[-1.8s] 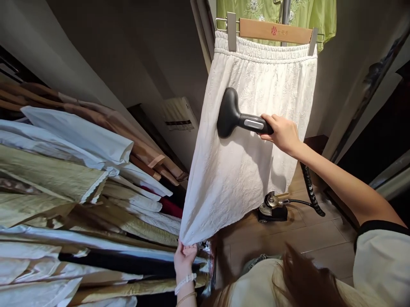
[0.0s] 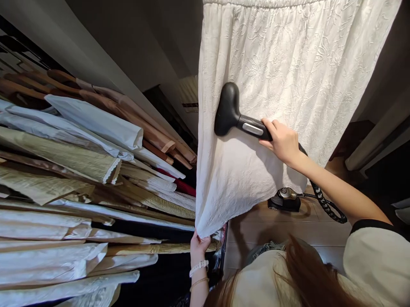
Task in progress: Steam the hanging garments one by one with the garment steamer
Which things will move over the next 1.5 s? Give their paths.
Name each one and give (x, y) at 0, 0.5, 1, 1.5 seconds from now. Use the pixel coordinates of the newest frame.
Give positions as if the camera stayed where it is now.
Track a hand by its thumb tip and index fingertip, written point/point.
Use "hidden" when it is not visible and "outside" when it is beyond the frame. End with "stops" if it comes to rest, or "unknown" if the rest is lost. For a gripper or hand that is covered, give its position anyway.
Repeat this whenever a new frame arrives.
black garment steamer wand: (238, 120) (238, 139) (235, 166) (248, 111)
white embroidered skirt: (272, 98) (274, 98) (272, 102) (272, 87)
right hand: (259, 142)/(262, 124) (260, 153)/(259, 138) (256, 176)/(253, 162) (266, 134)/(271, 115)

